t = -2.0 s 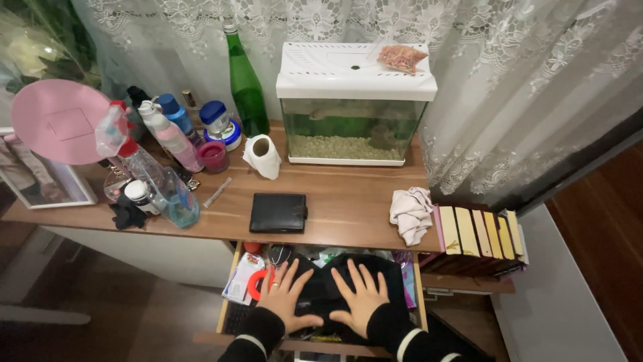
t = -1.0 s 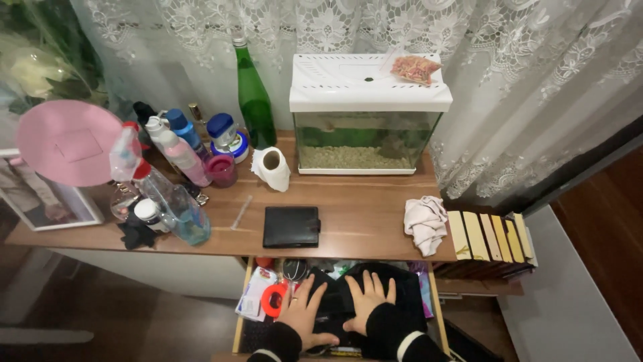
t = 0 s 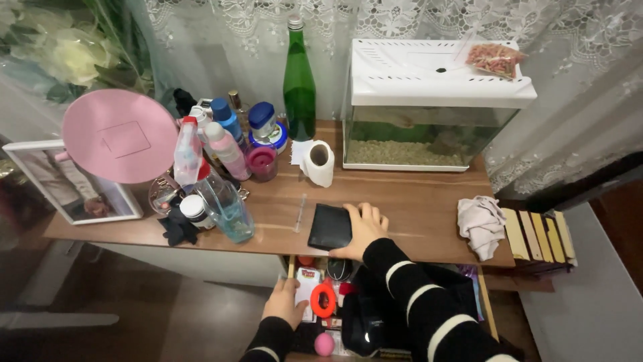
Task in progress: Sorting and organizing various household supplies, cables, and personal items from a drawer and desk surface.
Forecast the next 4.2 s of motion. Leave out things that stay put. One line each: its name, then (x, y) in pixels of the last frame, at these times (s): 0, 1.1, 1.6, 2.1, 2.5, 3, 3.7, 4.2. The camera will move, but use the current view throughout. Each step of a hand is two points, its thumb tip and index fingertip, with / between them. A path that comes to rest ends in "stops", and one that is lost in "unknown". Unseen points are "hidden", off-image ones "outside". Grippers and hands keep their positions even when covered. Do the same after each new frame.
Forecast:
black leather wallet: (332, 227) (308, 313) (329, 311) (347, 308) (358, 315) outside outside outside
wooden drawer with black fabric contents: (380, 312) (380, 312) (380, 312) (380, 312) (380, 312) (380, 312) (394, 319) (386, 285)
left hand: (305, 303)/(298, 288) (312, 333)/(308, 278) (344, 317)/(327, 259) (355, 317)/(345, 268) (353, 317)/(340, 264) (362, 342)/(341, 282) outside/(382, 324) (353, 313)/(363, 283)
right hand: (331, 256)/(344, 207) (305, 348)/(321, 281) (388, 291)/(428, 274) (385, 297)/(427, 274) (387, 298)/(428, 274) (396, 323)/(424, 286) outside/(422, 333) (411, 320)/(405, 279)

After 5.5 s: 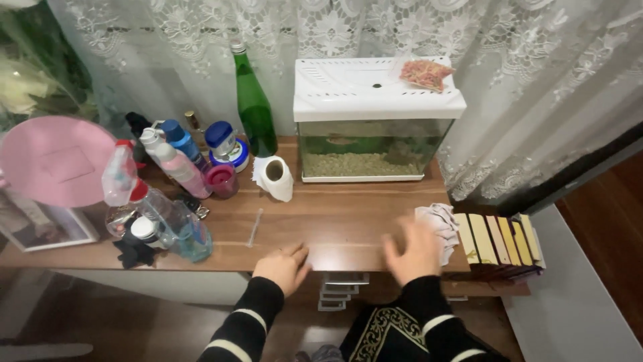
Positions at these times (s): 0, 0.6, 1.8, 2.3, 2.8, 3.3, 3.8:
crumpled pale pink cloth: (440, 227) (338, 219) (271, 219) stops
wooden drawer with cosmetics: (340, 292) (340, 292) (340, 292) (340, 292) (340, 297) (344, 294) (344, 322)
left hand: (309, 265)/(306, 249) (259, 252)/(234, 229) (266, 286)/(270, 266) (303, 344)/(306, 314) (317, 351)/(315, 318) (321, 359)/(317, 317) outside/(307, 356)
right hand: (385, 237)/(394, 222) (339, 237)/(340, 212) (347, 299)/(336, 286) (366, 334)/(358, 309) (349, 325)/(346, 304) (339, 343)/(342, 308) outside/(352, 350)

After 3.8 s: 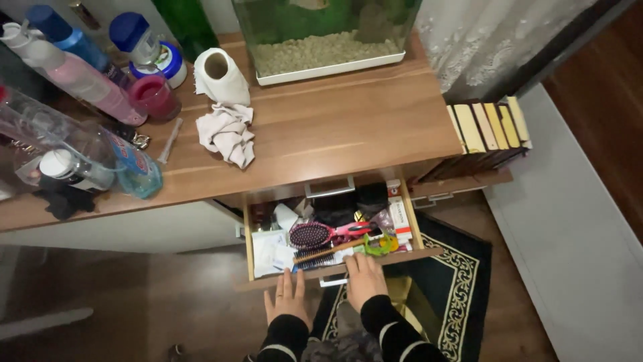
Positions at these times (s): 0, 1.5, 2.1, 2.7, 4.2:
wooden drawer with cosmetics: (334, 233) (337, 247) stops
pink paddle hairbrush: (321, 234) (320, 260) (324, 262) (322, 261) (316, 127)
wooden round hairbrush: (323, 254) (325, 281) (328, 282) (326, 280) (315, 145)
left hand: (301, 317)/(299, 271) (305, 302)/(307, 292) (312, 307)/(310, 304) (315, 317)/(308, 296) (319, 154)/(273, 117)
right hand: (352, 282)/(345, 258) (360, 266)/(350, 261) (357, 280)/(354, 268) (361, 269)/(353, 257) (348, 163)/(351, 144)

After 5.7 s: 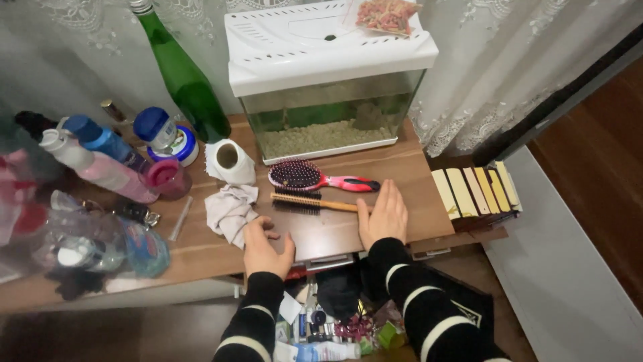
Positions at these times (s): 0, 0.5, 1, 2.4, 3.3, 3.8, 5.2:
lime green wristwatch: (389, 335) (389, 335) (389, 335) (328, 296) (283, 222) stops
small black fabric band: (376, 281) (376, 281) (376, 281) (385, 286) (380, 171) stops
black drawstring pouch: (339, 292) (339, 292) (339, 292) (339, 292) (339, 292) (339, 292) (365, 295)
left hand: (286, 237)/(268, 220) (310, 340)/(303, 316) outside/(336, 340) (324, 299)/(316, 283) (287, 223)/(259, 218) (290, 297)/(278, 284) (339, 307)/(343, 293)
right hand: (359, 202)/(387, 181) (391, 298)/(398, 269) (403, 336)/(385, 320) (399, 293)/(398, 288) (395, 201)/(396, 171) (371, 294)/(362, 286) (392, 263)/(383, 249)

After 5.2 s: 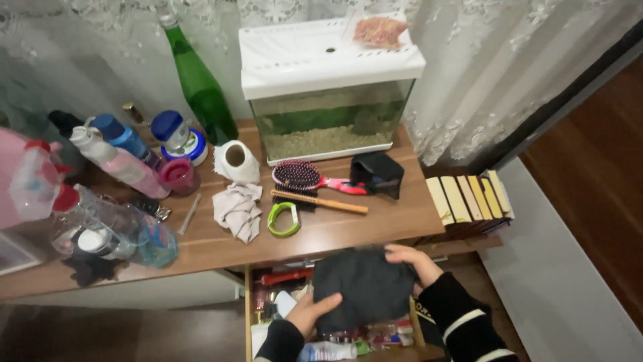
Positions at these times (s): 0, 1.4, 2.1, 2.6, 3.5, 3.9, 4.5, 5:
black drawstring pouch: (364, 289) (369, 173) stops
small pink box: (389, 256) (389, 256) (389, 256) (387, 255) (336, 303) (320, 308) (310, 316) hidden
white medicine box: (374, 267) (374, 267) (374, 267) (374, 267) (368, 267) (367, 263) (334, 312) (341, 302)
left hand: (339, 296)/(342, 285) (332, 238)/(352, 237) (353, 295)/(346, 292) (349, 308)/(344, 306) (351, 295)/(332, 304) (332, 307)/(315, 311) (320, 310)/(302, 312) (352, 292)/(325, 296)
right hand: (389, 256)/(381, 245) (433, 193)/(445, 175) (398, 286)/(399, 267) (380, 275)/(395, 267) (365, 284)/(381, 272) (362, 279)/(381, 271) (346, 323)/(352, 306) (374, 288)/(383, 282)

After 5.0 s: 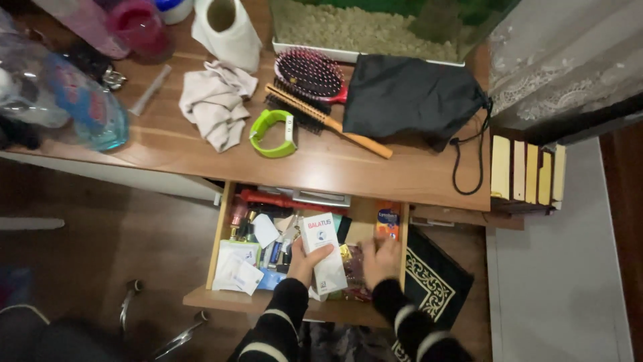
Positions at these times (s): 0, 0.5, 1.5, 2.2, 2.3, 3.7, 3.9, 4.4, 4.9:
white medicine box: (323, 252) (332, 242) (291, 266) outside outside outside outside hidden hidden
orange and blue medicine box: (388, 223) (390, 215) (332, 241) outside outside outside outside hidden hidden
left hand: (340, 246)/(309, 236) (344, 227)/(322, 228) (291, 259)/(293, 247) outside outside outside (162, 346)/(148, 318) (301, 322)/(304, 301) (339, 296)/(323, 311)
right hand: (367, 243)/(379, 239) (384, 228)/(388, 228) (329, 258)/(347, 249) outside outside outside/(96, 353) (183, 334)/(174, 314) (355, 310)/(355, 301) (367, 292)/(369, 292)

